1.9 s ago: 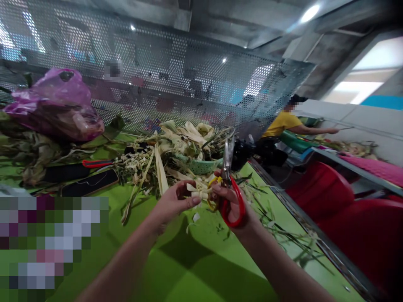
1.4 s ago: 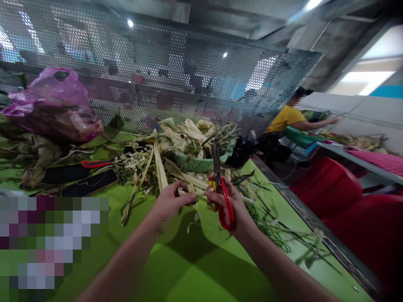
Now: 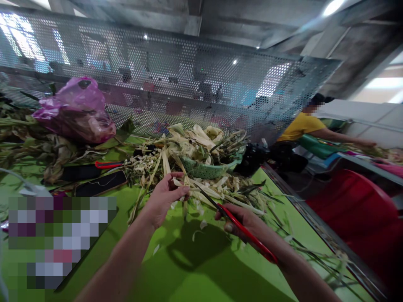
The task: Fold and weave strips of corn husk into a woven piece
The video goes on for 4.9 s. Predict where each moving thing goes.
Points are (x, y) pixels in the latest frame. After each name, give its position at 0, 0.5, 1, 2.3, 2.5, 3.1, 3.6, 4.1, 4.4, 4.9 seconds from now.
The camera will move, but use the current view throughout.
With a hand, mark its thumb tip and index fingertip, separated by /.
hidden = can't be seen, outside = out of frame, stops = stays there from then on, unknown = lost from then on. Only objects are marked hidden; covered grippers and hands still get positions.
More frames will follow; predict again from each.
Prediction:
red and yellow scissors: (238, 224) (238, 224) (243, 219) (231, 224) (231, 226) (231, 226) (221, 232) (222, 237) stops
woven corn husk piece: (186, 186) (186, 186) (185, 186) (192, 191) (194, 193) (193, 194) (184, 189) (190, 191) (189, 190) (193, 185)
left hand: (190, 187)/(183, 176) (190, 187)/(183, 175) (189, 188)/(181, 180) (192, 189)/(193, 193) (194, 192)/(194, 196) (194, 192)/(194, 196) (184, 184)/(185, 184) (190, 192)/(187, 189) (188, 188)/(186, 185) (191, 186)/(189, 187)
right hand: (221, 224)/(218, 220) (221, 227)/(219, 223) (227, 216)/(223, 213) (219, 226)/(209, 211) (216, 224)/(210, 215) (214, 225)/(212, 222) (227, 232)/(215, 217) (199, 191)/(194, 187) (194, 189)/(196, 192) (200, 186)/(201, 188)

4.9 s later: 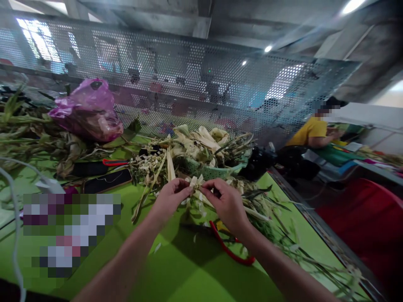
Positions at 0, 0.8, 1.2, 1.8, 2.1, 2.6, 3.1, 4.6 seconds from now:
woven corn husk piece: (196, 186) (194, 187) (191, 186) (184, 181) (184, 182) (186, 184) (183, 183) (201, 185)
left hand: (195, 187)/(192, 188) (195, 187)/(191, 187) (190, 184)/(186, 182) (184, 180)/(183, 179) (191, 187)/(187, 180) (190, 189)/(186, 185) (189, 185)/(185, 180) (192, 194)/(191, 196)
right hand: (203, 188)/(204, 190) (201, 190)/(199, 189) (196, 195)/(197, 195) (194, 201)/(196, 199) (197, 199)/(197, 199) (199, 200)/(197, 201) (195, 199)/(196, 195) (198, 191)/(201, 191)

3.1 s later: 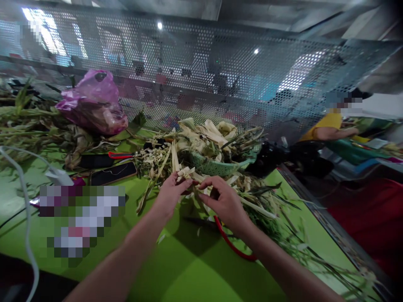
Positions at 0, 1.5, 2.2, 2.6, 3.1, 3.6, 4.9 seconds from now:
woven corn husk piece: (188, 177) (207, 179) (212, 178) (209, 178) (210, 178) (205, 183) (188, 173)
left hand: (194, 179)/(190, 175) (197, 188)/(196, 190) (201, 190)/(209, 191) (198, 190)/(205, 189) (200, 191)/(202, 190) (196, 189)/(196, 191) (193, 179)/(187, 181)
right hand: (200, 194)/(201, 190) (204, 186)/(206, 185) (211, 182)/(205, 180) (209, 182)/(201, 181) (209, 180)/(201, 180) (205, 186)/(200, 186) (201, 194)/(205, 196)

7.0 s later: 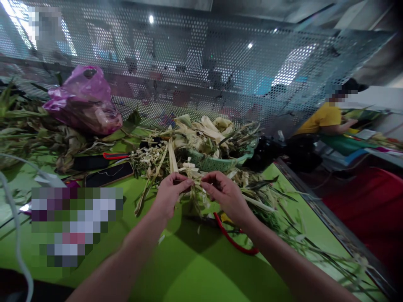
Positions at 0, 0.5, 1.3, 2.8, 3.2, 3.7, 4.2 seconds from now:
left hand: (194, 181)/(187, 182) (192, 179)/(185, 179) (194, 180)/(187, 181) (200, 181)/(200, 187) (194, 178)/(192, 177) (197, 182)/(194, 177) (200, 184)/(199, 183)
right hand: (202, 185)/(203, 184) (203, 195)/(198, 193) (210, 187)/(207, 182) (204, 188)/(203, 190) (207, 182)/(211, 174) (207, 183)/(206, 182) (209, 182)/(207, 183)

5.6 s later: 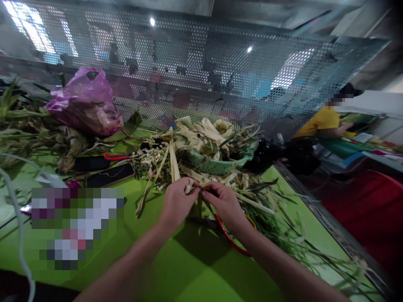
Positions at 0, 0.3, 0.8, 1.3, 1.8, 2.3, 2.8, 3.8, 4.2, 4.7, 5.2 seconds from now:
woven corn husk piece: (192, 187) (185, 179) (193, 180) (191, 179) (192, 181) (199, 181) (206, 187) (205, 183) (203, 183) (200, 186) (203, 186)
left hand: (198, 189)/(201, 188) (194, 182)/(193, 181) (197, 185)/(192, 180) (204, 187)/(202, 181) (203, 190)/(201, 180) (204, 197)/(204, 176) (207, 198)/(202, 194) (205, 195)/(202, 194) (199, 182)/(197, 179) (193, 176)/(197, 183) (205, 192)/(203, 192)
right hand: (201, 191)/(200, 195) (203, 184)/(201, 188) (202, 187)/(202, 188) (204, 186)/(201, 187) (203, 187)/(201, 189) (207, 183)/(208, 177) (207, 185)/(209, 183) (205, 186)/(209, 185) (207, 185)/(205, 181) (205, 186)/(206, 183) (207, 185)/(210, 183)

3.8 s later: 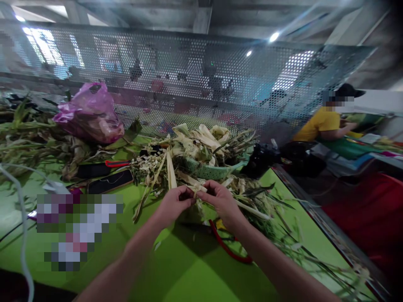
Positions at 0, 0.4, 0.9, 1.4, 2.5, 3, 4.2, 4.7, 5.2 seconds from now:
woven corn husk piece: (198, 190) (195, 189) (192, 192) (195, 192) (193, 188) (192, 188) (177, 180) (182, 184) (185, 188)
left hand: (198, 201)/(195, 200) (191, 188)/(191, 185) (185, 183)/(190, 189) (197, 198)/(196, 198) (197, 194)/(195, 189) (192, 188)/(193, 189) (179, 179)/(175, 181) (183, 182)/(182, 183) (191, 188)/(187, 188)
right hand: (197, 192)/(202, 191) (198, 191)/(198, 187) (196, 192)/(198, 189) (198, 191)/(203, 189) (200, 188)/(199, 187) (195, 194)/(197, 191) (189, 196)/(190, 194) (195, 200)/(196, 204) (209, 210)/(208, 209)

